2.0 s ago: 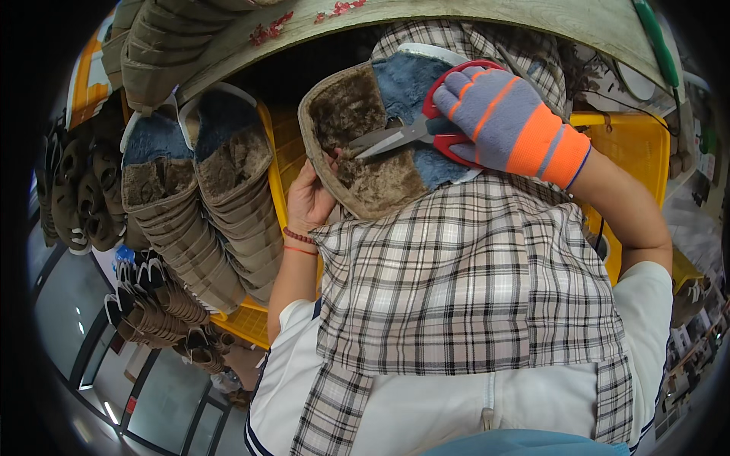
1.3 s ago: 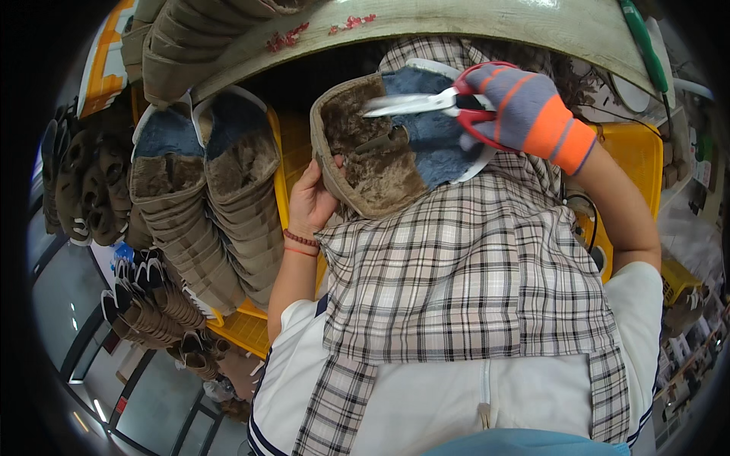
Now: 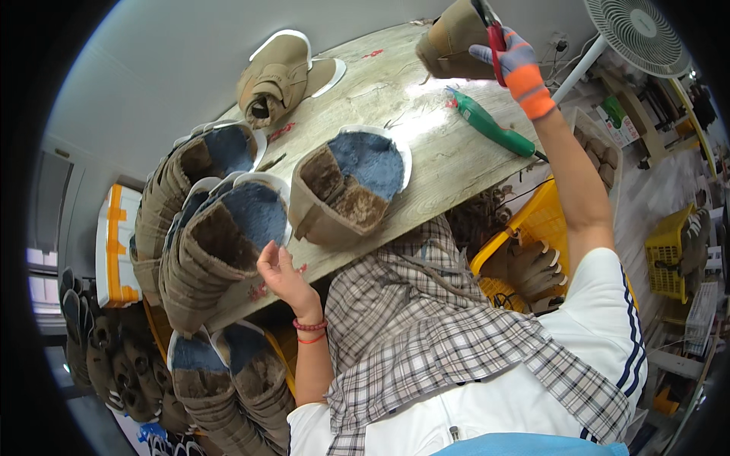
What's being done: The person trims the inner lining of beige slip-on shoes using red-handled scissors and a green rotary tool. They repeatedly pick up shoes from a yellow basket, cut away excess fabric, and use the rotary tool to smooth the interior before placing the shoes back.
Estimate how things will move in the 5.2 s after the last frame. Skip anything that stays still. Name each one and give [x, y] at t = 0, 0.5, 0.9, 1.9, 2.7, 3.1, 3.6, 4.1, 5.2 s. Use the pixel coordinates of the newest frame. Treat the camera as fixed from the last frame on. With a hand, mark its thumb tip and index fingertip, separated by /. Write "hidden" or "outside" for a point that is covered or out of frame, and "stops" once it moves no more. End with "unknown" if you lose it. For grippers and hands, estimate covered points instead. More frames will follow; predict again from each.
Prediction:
red-handled scissors: [494, 34] [435, 275] [397, 296] [402, 289] [347, 162] [397, 158] [396, 155] [431, 147] [382, 241]
beige fur-lined shoe upper: [346, 187] [346, 187] [346, 187] [346, 187] [327, 202] [356, 173] [346, 172] [366, 165] [351, 193]
beige fur-lined shoe upper: [454, 43] [387, 304] [377, 325] [361, 310] [385, 142] [426, 165] [413, 156] [417, 154] [414, 141]
beige fur-lined shoe upper: [274, 78] [274, 78] [274, 78] [274, 78] [274, 78] [274, 78] [278, 72] [250, 125] [260, 278]
left hand: [280, 250]/[276, 243] [339, 324]/[348, 306] [323, 351]/[335, 339] [318, 349]/[320, 330] [294, 213]/[304, 202] [336, 158]/[344, 158] [273, 104]/[273, 103] [274, 162]/[276, 145] [208, 354]/[209, 343]
right hand: [469, 49]/[485, 33] [411, 309]/[411, 274] [410, 306]/[407, 286] [397, 326]/[398, 296] [348, 181]/[352, 157] [364, 182]/[370, 153] [367, 176]/[374, 147] [394, 172]/[397, 144] [387, 248]/[391, 221]

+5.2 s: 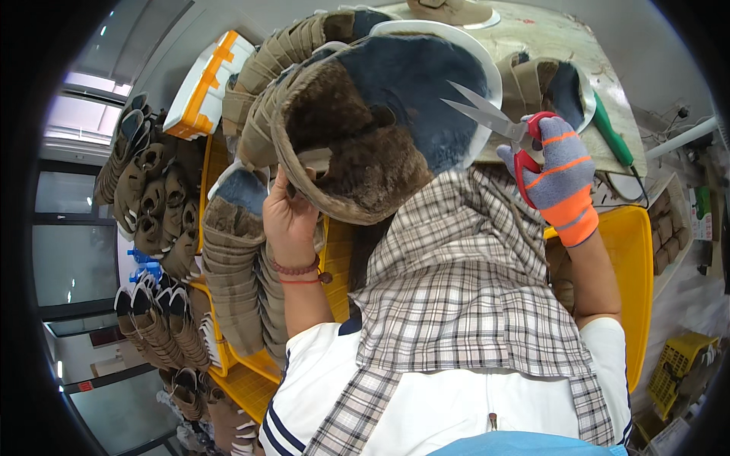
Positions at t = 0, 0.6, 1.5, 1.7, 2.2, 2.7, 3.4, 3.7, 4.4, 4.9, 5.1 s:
red-handled scissors: [516, 133] [545, 169] [569, 106] [568, 109] [560, 109] [584, 126] [579, 169] [616, 140] [480, 93] [447, 86] [449, 75]
beige fur-lined shoe upper: [509, 82] [509, 82] [485, 80] [487, 75] [490, 73] [504, 84] [504, 84] [504, 84] [378, 89] [347, 95] [354, 96]
beige fur-lined shoe upper: [550, 91] [550, 91] [512, 83] [510, 81] [514, 80] [527, 90] [527, 90] [527, 90] [411, 89] [378, 90] [383, 90]
beige fur-lined shoe upper: [376, 123] [563, 154] [550, 97] [550, 95] [555, 102] [567, 113] [572, 108] [572, 108] [432, 88] [384, 85] [389, 84]
beige fur-lined shoe upper: [451, 11] [451, 11] [451, 11] [450, 9] outside [428, 21] [588, 180] [611, 162] [504, 109] [470, 95] [467, 89]
long stack of nested beige shoe uppers: [265, 125] [265, 125] [265, 125] [265, 125] [265, 125] [265, 125] [265, 125] [265, 125] [265, 125] [278, 111] [283, 110]
left hand: [277, 170]/[285, 160] [458, 137]/[470, 135] outside [404, 2]/outside [417, 17]/outside [290, 37]/[305, 34] [537, 131]/[549, 143] [432, 78]/[437, 84] [368, 88]/[364, 97] [238, 142]/[237, 154] [249, 140]/[255, 139]
right hand: [514, 145]/[533, 119] [510, 163]/[533, 151] [540, 106]/[540, 101] [540, 111]/[541, 103] [531, 117]/[543, 100] [593, 110]/[584, 101] [548, 184]/[566, 167] [595, 134]/[603, 139] [442, 105]/[451, 87] [413, 104]/[420, 82] [420, 101]/[423, 84]

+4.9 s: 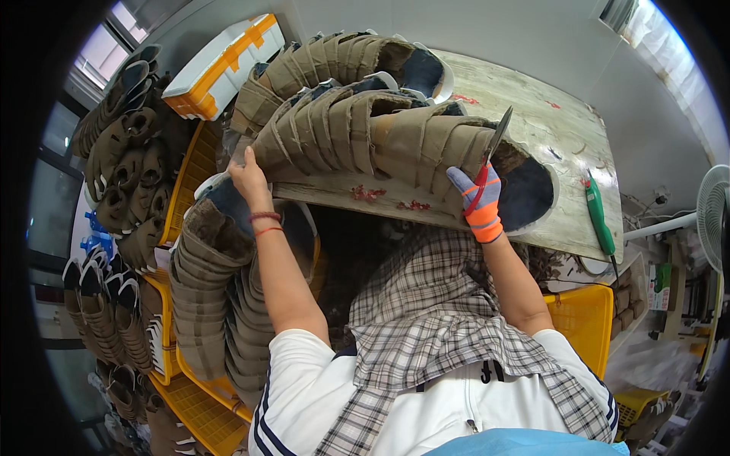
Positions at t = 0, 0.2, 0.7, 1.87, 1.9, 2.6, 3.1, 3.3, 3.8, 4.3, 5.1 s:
red-handled scissors: [487, 163] [488, 151] [509, 145] [582, 116] [584, 116] [565, 167] [545, 175] [548, 196] [558, 193] [569, 182] [567, 190]
beige fur-lined shoe upper: [396, 142] [397, 144] [441, 145] [550, 93] [553, 93] [556, 97] [553, 98] [552, 96] [563, 105] [552, 95] [552, 95]
beige fur-lined shoe upper: [428, 148] [428, 148] [463, 146] [561, 99] [564, 98] [570, 106] [567, 105] [566, 105] [575, 111] [567, 104] [567, 104]
beige fur-lined shoe upper: [451, 154] [448, 151] [484, 147] [574, 103] [576, 103] [583, 114] [579, 115] [578, 114] [584, 119] [576, 111] [576, 111]
beige fur-lined shoe upper: [504, 177] [499, 167] [528, 164] [590, 125] [593, 125] [601, 135] [599, 136] [599, 137] [600, 139] [599, 133] [599, 133]
long stack of nested beige shoe uppers: [319, 135] [321, 136] [364, 147] [489, 74] [492, 73] [503, 78] [501, 73] [501, 70] [520, 72] [510, 78] [510, 78]
short stack of nested beige shoe uppers: hidden hidden hidden hidden hidden hidden hidden hidden hidden [586, 357] [549, 355]
left hand: [245, 146]/[237, 158] [255, 147]/[259, 148] [297, 168]/[310, 147] [462, 67]/[454, 66] [464, 67]/[455, 66] [496, 69]/[522, 62] [537, 75]/[518, 61] [543, 76]/[520, 55] [555, 82]/[581, 96] [570, 147]/[581, 146] [478, 238]/[498, 234]
right hand: [450, 170]/[462, 150] [454, 167]/[460, 150] [484, 165]/[481, 145] [577, 110]/[570, 110] [580, 111]/[576, 114] [556, 158]/[561, 158] [544, 182]/[552, 179] [546, 206]/[555, 199] [554, 201]/[565, 196] [562, 194]/[565, 191] [536, 329]/[527, 339]

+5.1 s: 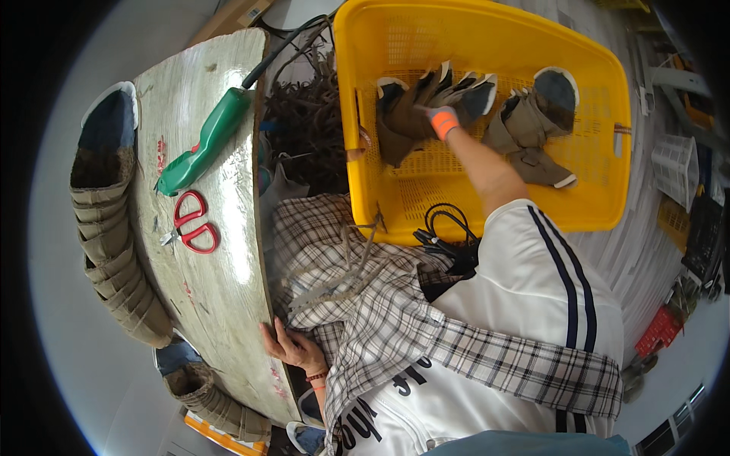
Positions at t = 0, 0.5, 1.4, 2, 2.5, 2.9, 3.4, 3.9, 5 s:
green electric cutter: [205, 144] [205, 144] [205, 144] [211, 129] [217, 116] [223, 104] [191, 170] [195, 307] outside
beige fur-lined shoe upper: [392, 128] [392, 148] [317, 319] [231, 372] [240, 353] [255, 378] [275, 429] outside outside
beige fur-lined shoe upper: [411, 112] [412, 127] [358, 160] [197, 313] [232, 315] stops
beige fur-lined shoe upper: [431, 97] [432, 108] [291, 194] [184, 293] [199, 310] stops
short stack of nested beige shoe uppers: [465, 100] [469, 110] [427, 150] [173, 273] [177, 263] stops
left hand: [285, 335]/[276, 319] [286, 333]/[280, 318] [370, 253]/[339, 237] [236, 392]/[220, 376] [246, 376]/[234, 363] [271, 399]/[262, 391] [292, 433]/[283, 427] outside outside
right hand: [420, 111]/[432, 124] [437, 121]/[435, 126] [459, 139]/[444, 120] [177, 304]/[167, 280] [158, 177]/[144, 160] [179, 147]/[170, 128] [207, 164]/[204, 124] [212, 278]/[185, 245] [312, 423]/outside

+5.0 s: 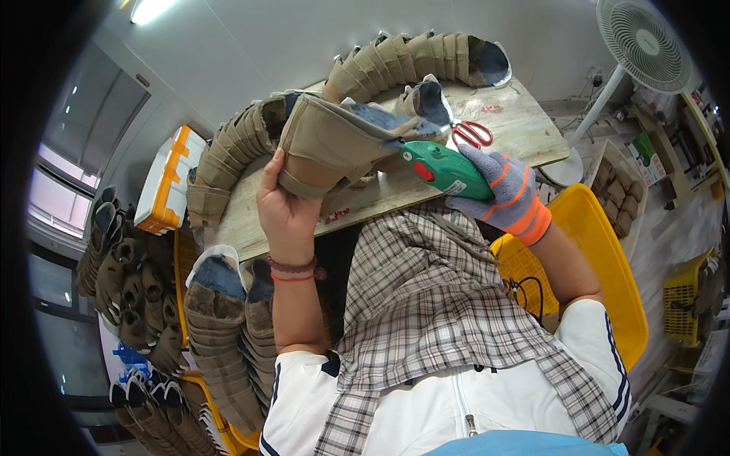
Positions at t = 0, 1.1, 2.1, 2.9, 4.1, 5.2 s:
green electric cutter: [445, 171] [407, 132] [474, 174] [427, 181] [442, 182] [420, 165]
beige fur-lined shoe upper: [336, 142] [313, 109] [260, 191] stops
beige fur-lined shoe upper: [331, 181] [331, 181] [331, 181] [248, 171] [340, 156] [330, 123]
left hand: [274, 155]/[288, 135] [353, 182]/[356, 162] [269, 214]/[256, 203] [199, 207]/[202, 189] [277, 165]/[290, 151] [300, 170]/[299, 140]
right hand: [454, 203]/[465, 148] [405, 160]/[418, 128] [465, 187]/[470, 174] [428, 206]/[433, 160] [448, 206]/[455, 159] [423, 195]/[432, 146]

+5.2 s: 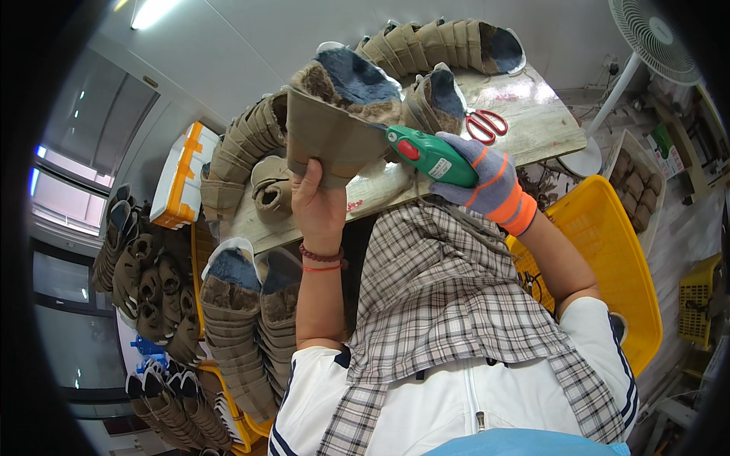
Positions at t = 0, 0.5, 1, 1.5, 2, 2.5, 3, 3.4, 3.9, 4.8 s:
green electric cutter: [432, 156] [427, 145] [440, 128] [447, 128] [477, 158] [476, 163] [477, 163] [441, 139] [410, 155] [396, 143]
beige fur-lined shoe upper: [339, 116] [330, 108] [358, 109] [359, 142] [268, 142] [293, 145] [293, 145] [293, 145] [293, 145] hidden
beige fur-lined shoe upper: [343, 135] [343, 135] [343, 135] [343, 135] [343, 135] [343, 135] [348, 88] [257, 98] [278, 134] [263, 128]
left hand: [309, 164]/[306, 134] [362, 174]/[357, 159] [395, 189]/[399, 172] [390, 224]/[388, 207] [297, 164]/[291, 160] [331, 127]/[338, 138] [346, 101]/[341, 99] [222, 110]/[230, 105] [234, 136]/[248, 126] [301, 162]/[286, 149]
right hand: [435, 188]/[443, 137] [425, 177]/[438, 130] [436, 160]/[448, 130] [443, 158]/[455, 133] [471, 177]/[482, 160] [471, 181]/[484, 163] [473, 182]/[483, 165] [441, 165]/[457, 123] [418, 181]/[428, 134] [395, 178]/[407, 128]

